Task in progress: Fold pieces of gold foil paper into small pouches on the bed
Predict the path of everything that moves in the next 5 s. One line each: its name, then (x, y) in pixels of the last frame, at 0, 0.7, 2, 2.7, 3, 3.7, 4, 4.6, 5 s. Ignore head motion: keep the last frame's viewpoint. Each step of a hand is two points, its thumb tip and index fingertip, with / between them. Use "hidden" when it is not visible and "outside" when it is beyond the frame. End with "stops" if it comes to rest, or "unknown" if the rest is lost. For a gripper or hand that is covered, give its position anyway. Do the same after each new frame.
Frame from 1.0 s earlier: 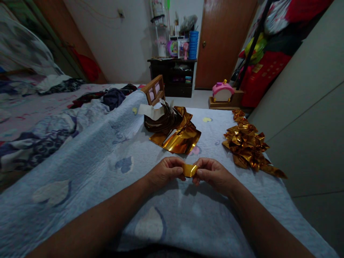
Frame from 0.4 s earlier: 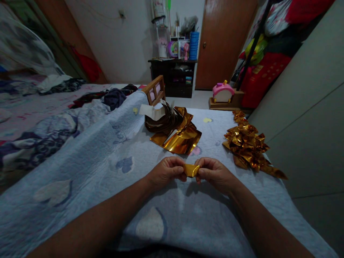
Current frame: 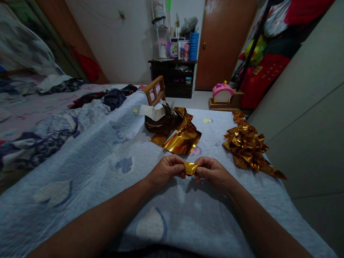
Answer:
left hand: (185, 167)/(185, 166) (185, 167)/(185, 166) (183, 171)/(188, 171) (183, 172)/(186, 173) (184, 170)/(184, 168) (185, 171)/(184, 170) (186, 169)/(184, 169) (186, 171)/(186, 170) (184, 173)/(189, 174)
right hand: (196, 170)/(196, 170) (197, 170)/(197, 170) (193, 164)/(198, 166) (197, 164)/(195, 165) (198, 169)/(194, 168) (196, 169)/(195, 170) (195, 168)/(196, 169) (197, 164)/(196, 161) (195, 165)/(197, 167)

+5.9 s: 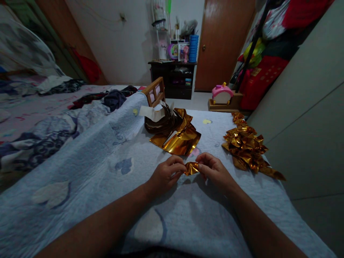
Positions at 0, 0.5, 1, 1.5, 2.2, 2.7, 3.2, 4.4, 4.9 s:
small folded gold foil pouch: (191, 168) (190, 167) (206, 145) (229, 145) (229, 145) hidden hidden hidden hidden
left hand: (182, 171)/(187, 173) (181, 169)/(187, 168) (179, 167)/(183, 152) (179, 169)/(184, 153) (180, 171)/(186, 156) (179, 170)/(185, 156) (176, 162)/(181, 159) (179, 160)/(179, 149) (181, 154)/(183, 151)
right hand: (195, 166)/(197, 165) (197, 171)/(195, 171) (210, 155)/(210, 154) (234, 142)/(237, 138) (238, 140)/(242, 137) (239, 139)/(245, 135) (218, 147)/(217, 144) (198, 162)/(193, 159) (199, 162)/(194, 160)

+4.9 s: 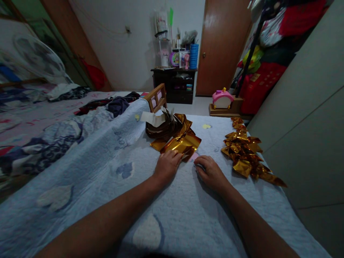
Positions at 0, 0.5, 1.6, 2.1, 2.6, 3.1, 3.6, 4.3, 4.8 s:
gold foil sheet with white backing: (179, 148) (179, 148) (181, 150) (181, 149) (178, 143) (184, 156) (184, 164) (189, 176) (189, 181)
left hand: (181, 159)/(182, 156) (179, 157)/(181, 158) (178, 154)/(178, 155) (179, 157)/(176, 160) (173, 150)/(174, 149) (177, 154)/(179, 148) (181, 161)/(175, 143) (184, 169)/(189, 165) (185, 175)/(192, 169)
right hand: (198, 167)/(193, 165) (198, 168)/(193, 166) (199, 160)/(195, 160) (197, 165)/(194, 164) (199, 164)/(195, 162) (195, 170)/(192, 166) (196, 171)/(193, 166) (200, 180)/(194, 175) (198, 188)/(194, 186)

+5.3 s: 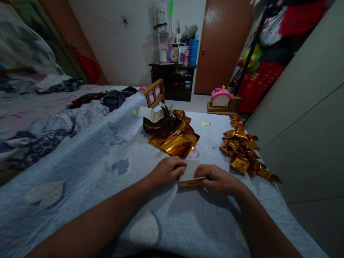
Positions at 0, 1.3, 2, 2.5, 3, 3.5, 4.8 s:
left hand: (183, 169)/(188, 169) (187, 166)/(186, 158) (186, 163)/(185, 166) (186, 163)/(185, 167) (185, 163)/(182, 170) (182, 166)/(183, 168) (183, 174)/(187, 178)
right hand: (200, 183)/(198, 187) (195, 166)/(196, 169) (196, 164)/(197, 170) (196, 165)/(197, 170) (196, 166)/(198, 169) (199, 167)/(197, 169) (197, 167)/(196, 165)

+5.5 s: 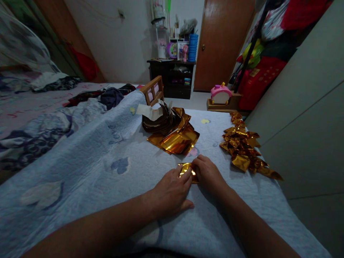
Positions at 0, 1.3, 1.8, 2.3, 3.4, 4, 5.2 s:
left hand: (195, 208)/(195, 178) (187, 203)/(189, 190) unknown
right hand: (194, 167)/(192, 170) (190, 173)/(192, 170) (186, 179)/(191, 172) (198, 182)/(195, 169) (191, 173)/(190, 175) (192, 171)/(191, 174) (194, 172)/(189, 175)

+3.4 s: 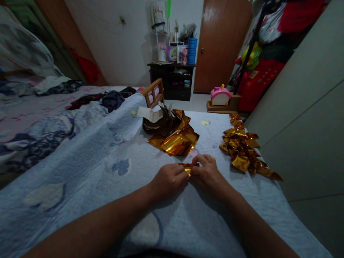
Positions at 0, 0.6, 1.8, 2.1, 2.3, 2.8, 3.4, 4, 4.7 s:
left hand: (190, 177)/(189, 178) (181, 175)/(181, 175) (183, 175)/(184, 178) (183, 172)/(182, 176) (182, 175)/(180, 177) (183, 171)/(182, 175) (182, 170)/(180, 174) (181, 170)/(179, 173) (182, 173)/(178, 176)
right hand: (191, 175)/(190, 176) (192, 173)/(191, 176) (195, 174)/(189, 176) (196, 172)/(194, 176) (196, 171)/(194, 175) (196, 171)/(195, 176) stops

